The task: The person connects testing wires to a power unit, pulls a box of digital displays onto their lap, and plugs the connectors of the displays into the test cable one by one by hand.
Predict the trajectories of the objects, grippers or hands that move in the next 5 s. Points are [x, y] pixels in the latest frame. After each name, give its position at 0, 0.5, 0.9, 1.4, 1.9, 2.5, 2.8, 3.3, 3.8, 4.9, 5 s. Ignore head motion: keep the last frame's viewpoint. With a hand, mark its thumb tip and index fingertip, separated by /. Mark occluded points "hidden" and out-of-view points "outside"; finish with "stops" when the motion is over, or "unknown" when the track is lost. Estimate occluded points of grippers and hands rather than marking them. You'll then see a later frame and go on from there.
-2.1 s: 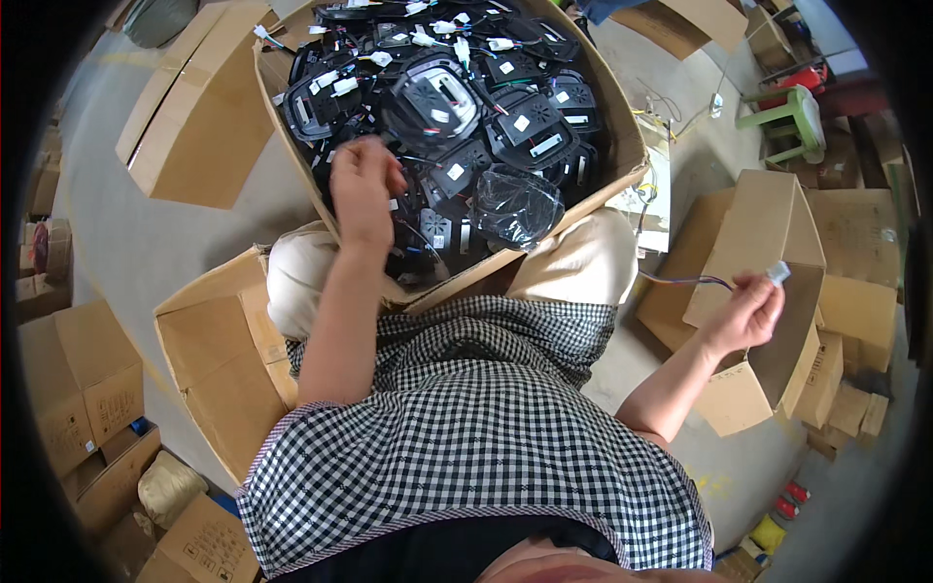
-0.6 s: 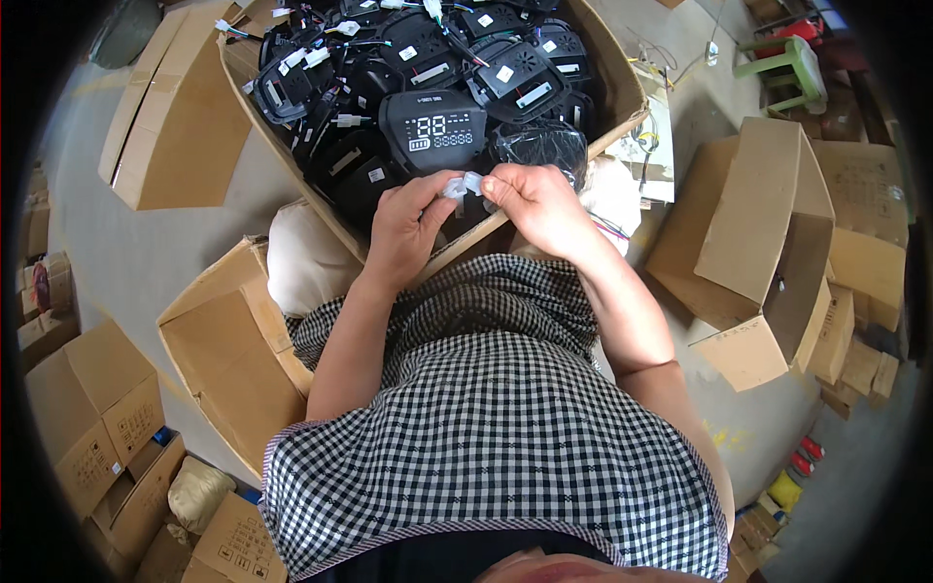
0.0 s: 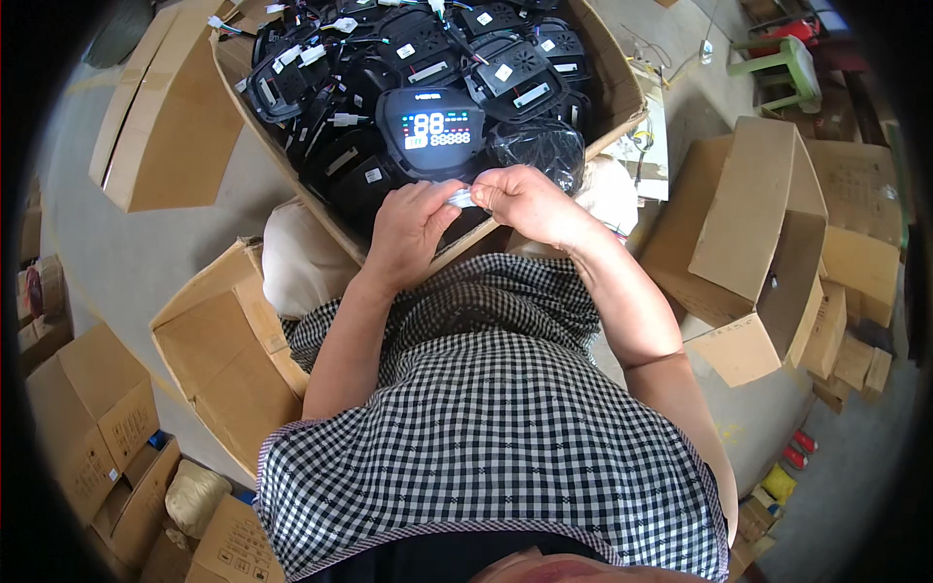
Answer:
test cable with white plug: [468, 197] [456, 198] [451, 202] [468, 202] outside [445, 193] [459, 189] [465, 217] outside [498, 183] [498, 182]
black digital display: [432, 131] [428, 130] [430, 130] [432, 130] [403, 144] [432, 232] [444, 233] [458, 181] [460, 206] hidden hidden
black digital display: [513, 77] [513, 77] [513, 77] [513, 77] [492, 73] [450, 108] [450, 121] [453, 124] [455, 126] [445, 141] [445, 140]
right hand: [472, 194]/[472, 204] [461, 194]/[459, 201] [462, 195]/[464, 204] [478, 188]/[483, 199] [466, 3]/[470, 6] [467, 203]/[464, 198] [496, 202]/[493, 194] [478, 218]/[487, 219] outside [518, 185]/[509, 206] [518, 182]/[506, 203]

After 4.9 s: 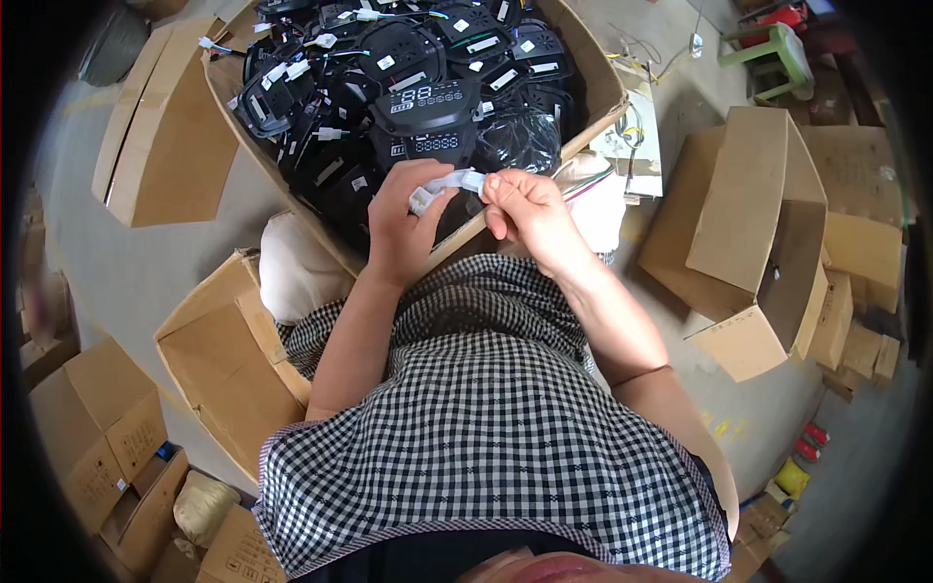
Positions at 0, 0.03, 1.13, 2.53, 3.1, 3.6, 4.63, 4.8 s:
test cable with white plug: [474, 181] [474, 181] [499, 37] [454, 205] [479, 188] [674, 130] [642, 150] [647, 160]
large cardboard box of displays: [415, 102] [415, 102] [415, 102] [415, 102] [415, 102] [437, 97] [451, 126] [443, 111]
black digital display: [426, 146] [426, 144] [367, 147] hidden hidden hidden hidden hidden
black digital display: [427, 105] [427, 104] [385, 126] [428, 134] stops
left hand: [448, 190]/[443, 171] [448, 190]/[444, 171] [264, 208]/[270, 174] [237, 247]/[225, 235] [389, 238]/[385, 206] [304, 242]/[294, 228] [451, 290]/[451, 288] [503, 310]/[498, 309]
right hand: [492, 182]/[486, 203] [492, 179]/[483, 201] [506, 53]/[504, 81] [472, 208]/[481, 204] [499, 201]/[492, 205] [655, 145]/[662, 137] [608, 162]/[609, 146] [626, 178]/[631, 161]

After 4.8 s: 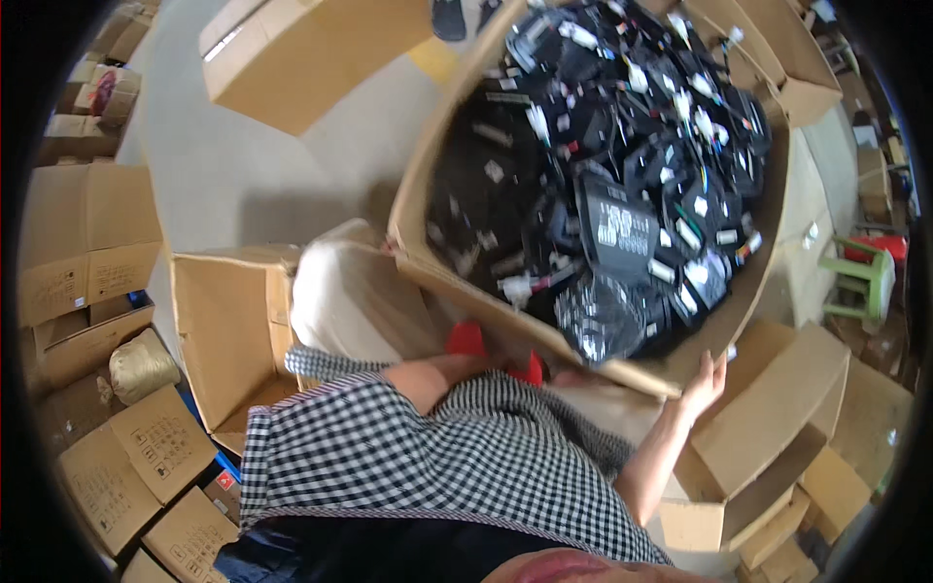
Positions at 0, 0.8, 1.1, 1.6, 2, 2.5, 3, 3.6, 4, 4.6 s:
test cable with white plug: [730, 351] [777, 307] [779, 298] [783, 283] [787, 270] [808, 228] [811, 231] [815, 235] [816, 226] [818, 213]
large cardboard box of displays: [598, 182] [617, 185] [615, 187] [639, 173] [679, 107] [692, 94] [721, 98] [698, 75] [736, 96] [719, 62]
left hand: [520, 382]/[515, 377] [478, 197]/[487, 184] [476, 77]/[455, 63] [464, 88]/[450, 87] [461, 87]/[459, 75] [450, 86]/[445, 76] [503, 19]/[497, 13] [466, 66]/[460, 59] [539, 20]/[531, 7] [523, 44]/[517, 33]
right hand: [707, 355]/[717, 342] [753, 291]/[756, 293] [736, 256]/[740, 261] [739, 277]/[738, 281] [761, 261]/[759, 261] [787, 220]/[790, 220] [771, 290]/[773, 287] [790, 229]/[792, 229] [770, 284]/[775, 278] [802, 207]/[805, 202]

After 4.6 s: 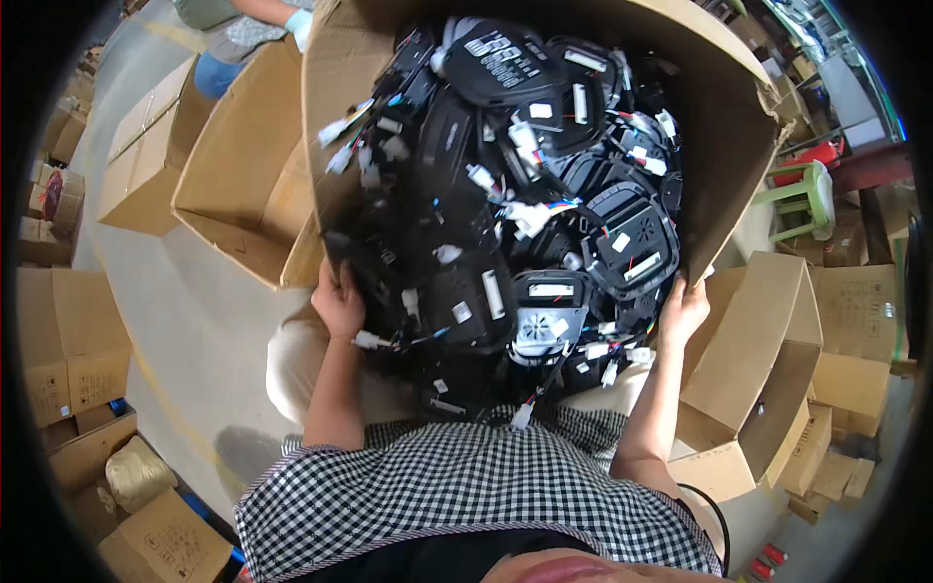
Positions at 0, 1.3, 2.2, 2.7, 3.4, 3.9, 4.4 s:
test cable with white plug: [709, 271] [698, 269] [807, 451] [717, 373] [513, 421] [511, 424] [512, 322]
large cardboard box of displays: [525, 204] [516, 248] [526, 366] stops
black digital display: [466, 296] [466, 296] [466, 296] [477, 188] [437, 292] [448, 295] [302, 410]
left hand: [342, 262]/[333, 249] [345, 235]/[332, 239] [487, 316]/[471, 288] [486, 312]/[475, 287] [501, 420]/[513, 402] [499, 430]/[507, 415] [425, 431]/[419, 419]
right hand: [686, 274]/[691, 263] [674, 264]/[680, 258] [799, 450]/[809, 461] [711, 385]/[703, 379] [521, 428]/[521, 430] [522, 428]/[520, 434] [526, 335]/[529, 327]

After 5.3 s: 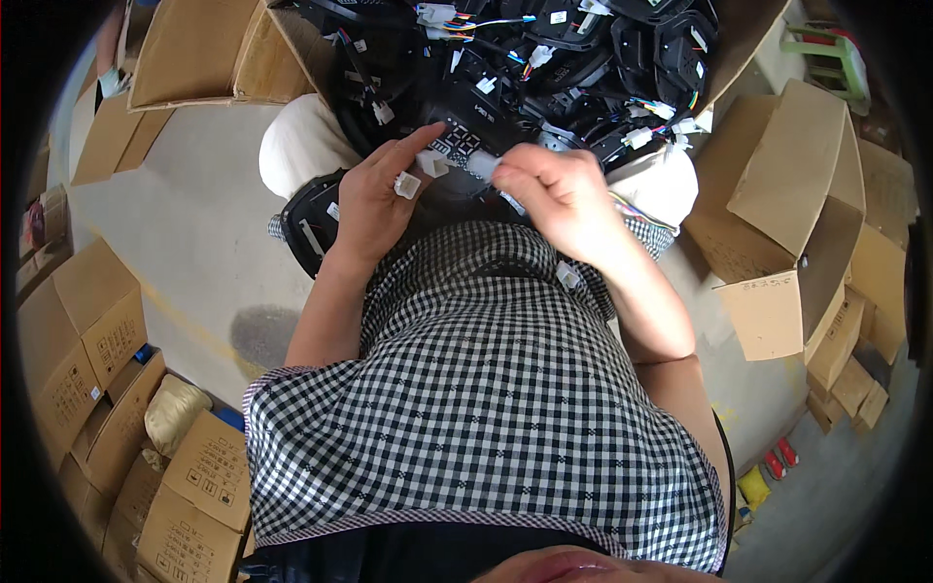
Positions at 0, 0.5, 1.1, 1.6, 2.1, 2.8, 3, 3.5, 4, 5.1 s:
test cable with white plug: [483, 166] [469, 165] [455, 207] [507, 62] [547, 32] [528, 173] [512, 191] [497, 207] [496, 206] [571, 134]
black digital display: [318, 222] [323, 220] [330, 222] [319, 223] [335, 221] [357, 190] [358, 190] [355, 190] [354, 191] [160, 88]
black digital display: [466, 128] [473, 138] [476, 143] [479, 138] [483, 159] [489, 150] [493, 159] [484, 176] [483, 168] [221, 28]
black digital display: hidden hidden hidden hidden [538, 5] [507, 105] [507, 106] [503, 119] [502, 116] [210, 9]
left hand: [426, 173]/[435, 129] [439, 190]/[447, 153] [439, 203]/[454, 169] [423, 179]/[425, 152] [462, 191]/[458, 160] [479, 187]/[488, 164] [475, 194]/[485, 176] [458, 213]/[471, 192] [461, 210]/[473, 190] [204, 22]/[200, 19]
right hand: [502, 175]/[502, 178] [481, 177]/[479, 191] [461, 207]/[469, 235] [518, 80]/[524, 78] [544, 67]/[549, 57] [543, 178]/[538, 207] [526, 193]/[535, 214] [507, 211]/[520, 237] [508, 207]/[508, 227] [579, 145]/[569, 159]

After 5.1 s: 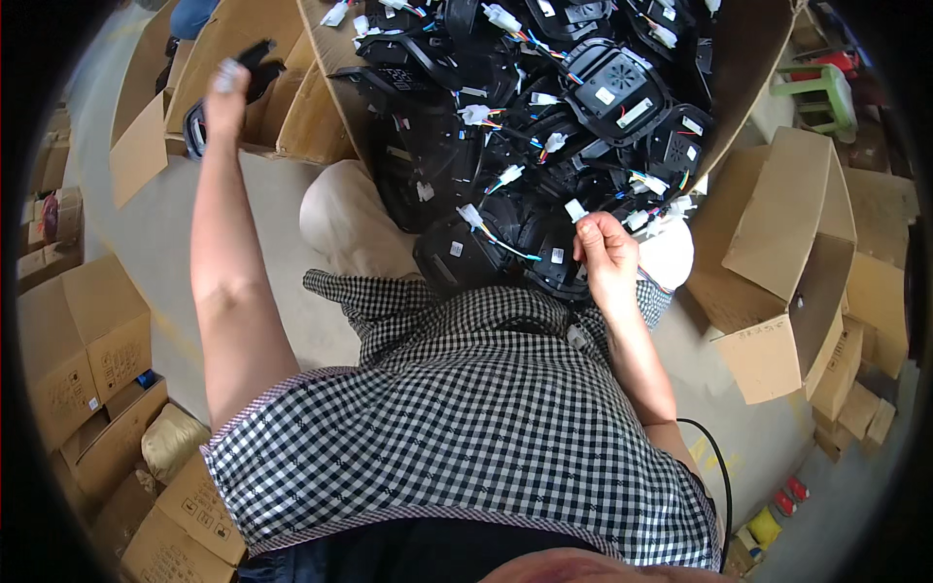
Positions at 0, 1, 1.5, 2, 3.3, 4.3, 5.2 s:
test cable with white plug: [576, 211] [478, 208] [492, 218] [478, 231] [549, 246] [544, 285] hidden
black digital display: [391, 85] [399, 119] [396, 137] [397, 138] [409, 257] [443, 220] [552, 212]
black digital display: hidden hidden hidden hidden [522, 184] [542, 178] [609, 192]
left hand: [244, 71]/[240, 67] [441, 218]/[449, 197] [455, 226]/[459, 205] [457, 236]/[461, 213] [514, 267]/[523, 241] [524, 244]/[546, 225] [632, 263]/[648, 253]
right hand: [583, 222]/[574, 233] [491, 217]/[496, 220] [504, 225]/[510, 229] [490, 235]/[489, 239] [552, 259]/[549, 274] [553, 293]/[553, 293] [559, 281]/[563, 278]

